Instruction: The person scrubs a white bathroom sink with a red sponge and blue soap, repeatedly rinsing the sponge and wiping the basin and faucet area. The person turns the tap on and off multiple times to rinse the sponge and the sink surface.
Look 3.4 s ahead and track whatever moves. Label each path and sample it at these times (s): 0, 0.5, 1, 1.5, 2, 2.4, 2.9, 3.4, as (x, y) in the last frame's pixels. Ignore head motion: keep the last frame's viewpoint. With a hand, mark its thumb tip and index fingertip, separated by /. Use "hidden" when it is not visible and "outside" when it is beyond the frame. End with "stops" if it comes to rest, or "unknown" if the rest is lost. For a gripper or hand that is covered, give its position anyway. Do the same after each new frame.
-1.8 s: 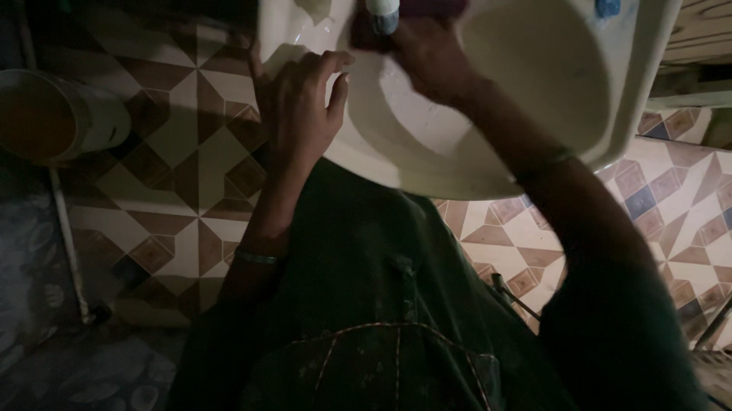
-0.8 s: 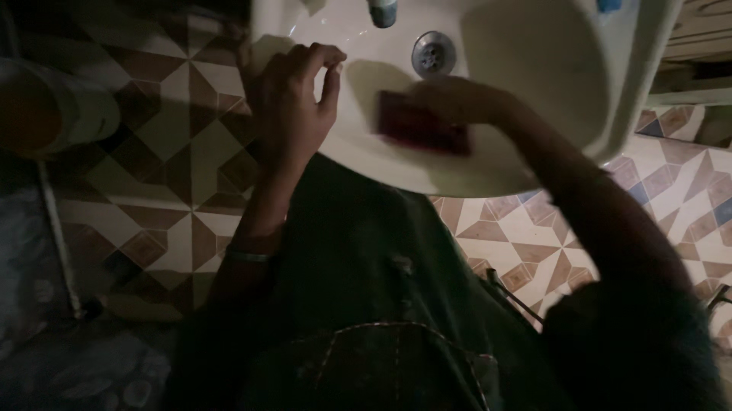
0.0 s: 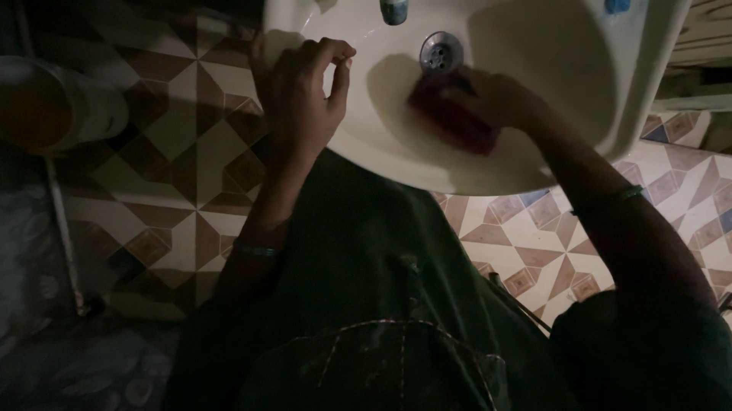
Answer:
red scrub brush: (454, 112) (364, 106) (353, 118) (296, 49) (290, 30) outside (278, 33) (299, 26)
left hand: (346, 58)/(345, 52) (301, 49)/(310, 36) (253, 65)/(244, 37) (265, 65)/(248, 16) (269, 71)/(245, 31) (272, 94)/(242, 57) (221, 92)/(224, 44) (233, 76)/(241, 24)
right hand: (441, 93)/(444, 77) (365, 62)/(352, 73) (368, 86)/(348, 50) (317, 32)/outside (310, 12)/outside outside (275, 16)/outside outside

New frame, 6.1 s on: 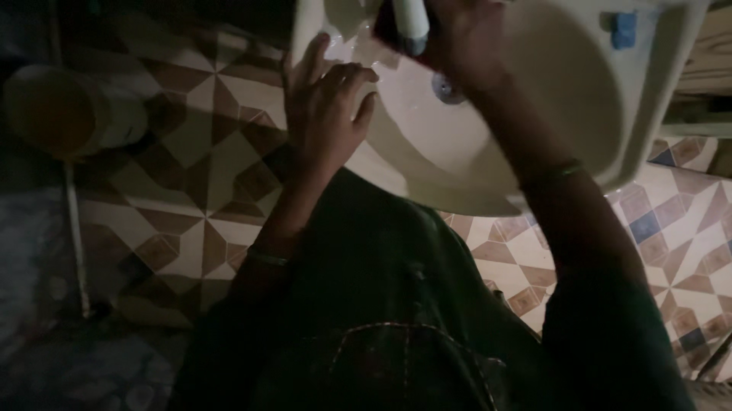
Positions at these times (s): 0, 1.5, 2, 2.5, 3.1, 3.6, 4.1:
red scrub brush: (414, 25) (486, 138) (426, 155) (428, 164) (426, 139) (487, 158) (450, 164)
left hand: (366, 95)/(363, 77) (367, 88)/(363, 72) (372, 84)/(366, 74) (371, 84)/(365, 76) (368, 84)/(366, 77) (398, 121)/(406, 91) (451, 179)/(453, 132)
right hand: (390, 37)/(412, 1) (467, 126)/(463, 105) (415, 148)/(401, 130) (431, 136)/(416, 131) (435, 125)/(423, 114) (490, 131)/(482, 121) (525, 161)/(526, 144)

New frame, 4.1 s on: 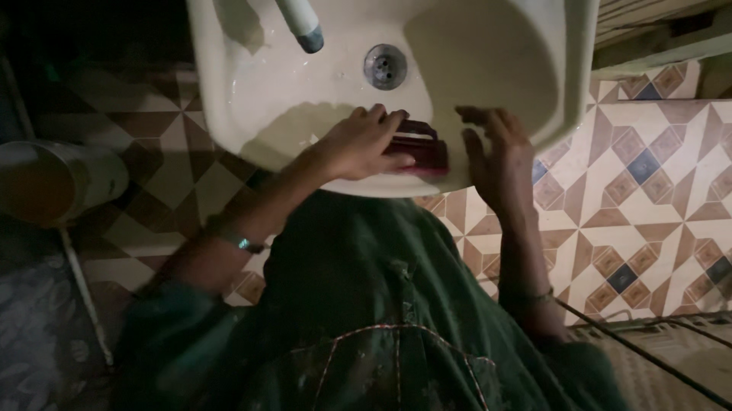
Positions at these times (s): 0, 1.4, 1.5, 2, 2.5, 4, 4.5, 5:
red scrub brush: (403, 148) (417, 24) (434, 24) (438, 66) (439, 62) (360, 123) (346, 66) (419, 127)
left hand: (406, 164)/(398, 116) (406, 73)/(447, 38) (434, 71)/(466, 37) (443, 95)/(466, 63) (434, 78)/(459, 62) (389, 140)/(393, 104) (379, 93)/(377, 50) (433, 131)/(438, 65)
right hand: (466, 130)/(461, 113) (479, 135)/(469, 134) (478, 135)/(469, 132) (474, 133)/(467, 127) (479, 130)/(473, 124) (486, 122)/(479, 120) (480, 124)/(475, 119) (448, 139)/(458, 83)

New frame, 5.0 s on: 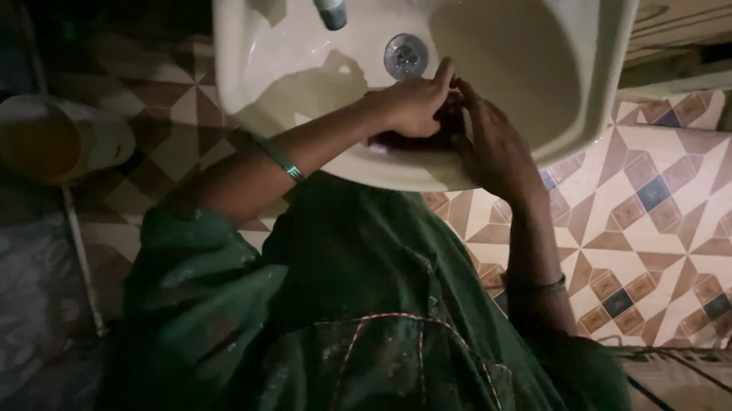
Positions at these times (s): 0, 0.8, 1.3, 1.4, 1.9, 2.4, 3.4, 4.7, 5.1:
red scrub brush: (419, 121) (309, 137) (474, 150) (421, 151) (472, 115) (411, 123) (406, 102) (428, 107) (385, 120)
left hand: (433, 127)/(445, 60) (252, 66)/(244, 37) (241, 53)/(243, 35) (241, 51)/(246, 35) (236, 48)/(247, 38) (246, 57)/(250, 39) (241, 51)/(244, 38) stops
right hand: (445, 135)/(461, 78) (318, 138)/(313, 93) (446, 143)/(460, 115) (403, 143)/(407, 125) (454, 108)/(453, 88) (421, 119)/(428, 92) (421, 104)/(413, 74) (437, 105)/(437, 78) (400, 111)/(394, 92)

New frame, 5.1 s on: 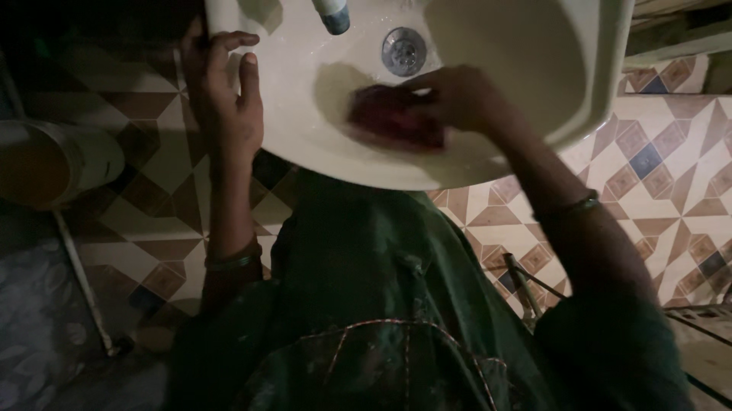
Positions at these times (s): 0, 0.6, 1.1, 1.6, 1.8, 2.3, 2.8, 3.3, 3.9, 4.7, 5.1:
red scrub brush: (397, 118) (416, 121) (494, 72) outside (353, 9) (434, 16) (412, 66) (467, 95) (458, 98) outside outside
left hand: (252, 60)/(250, 44) (256, 68)/(253, 49) (251, 63)/(248, 49) (247, 62)/(248, 50) (244, 62)/(248, 51) (240, 62)/(245, 53) (242, 58)/(245, 51) (237, 60)/(246, 52) (241, 55)/(246, 48) (247, 46)/(253, 40) (310, 39)/(310, 3)
right hand: (411, 108)/(404, 89) (432, 106)/(425, 94) (490, 69)/(506, 36) (368, 35)/(357, 26) (334, 48)/(324, 36) (408, 42)/(410, 26) (405, 42)/(399, 40) (436, 74)/(431, 76) (444, 84)/(443, 44) outside outside

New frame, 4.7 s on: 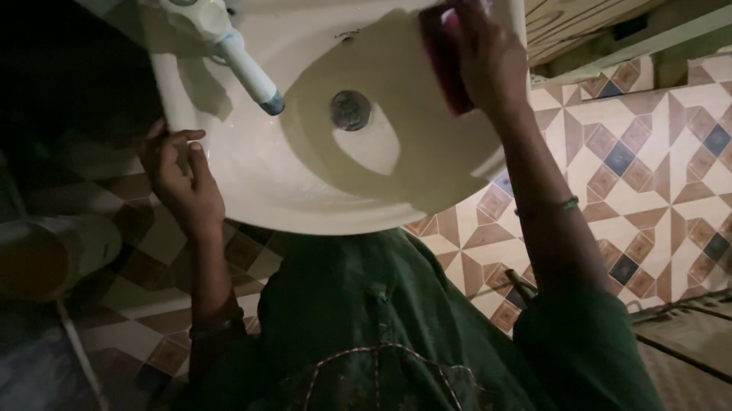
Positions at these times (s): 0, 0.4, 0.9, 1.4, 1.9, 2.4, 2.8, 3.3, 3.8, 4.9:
red scrub brush: (453, 57) (494, 45) (518, 60) (514, 59) (519, 51) (514, 55) (458, 40) (414, 124) (391, 141) (363, 130)
left hand: (198, 146)/(202, 140) (251, 130)/(243, 105) (412, 83)/(422, 25) (407, 62)/(425, 16) (406, 53)/(425, 15) (405, 60)/(425, 14) (400, 75)/(410, 16) (374, 112)/(393, 75) (361, 117)/(375, 107) (337, 142)/(336, 126)
right hand: (461, 21)/(456, 5) (515, 6)/outside (494, 27)/(505, 19) (506, 14)/(511, 9) (511, 10)/(514, 4) (518, 20)/(523, 3) (437, 52)/(438, 9) (400, 119)/(401, 89) (461, 47)/(460, 29) (449, 43)/(448, 16)

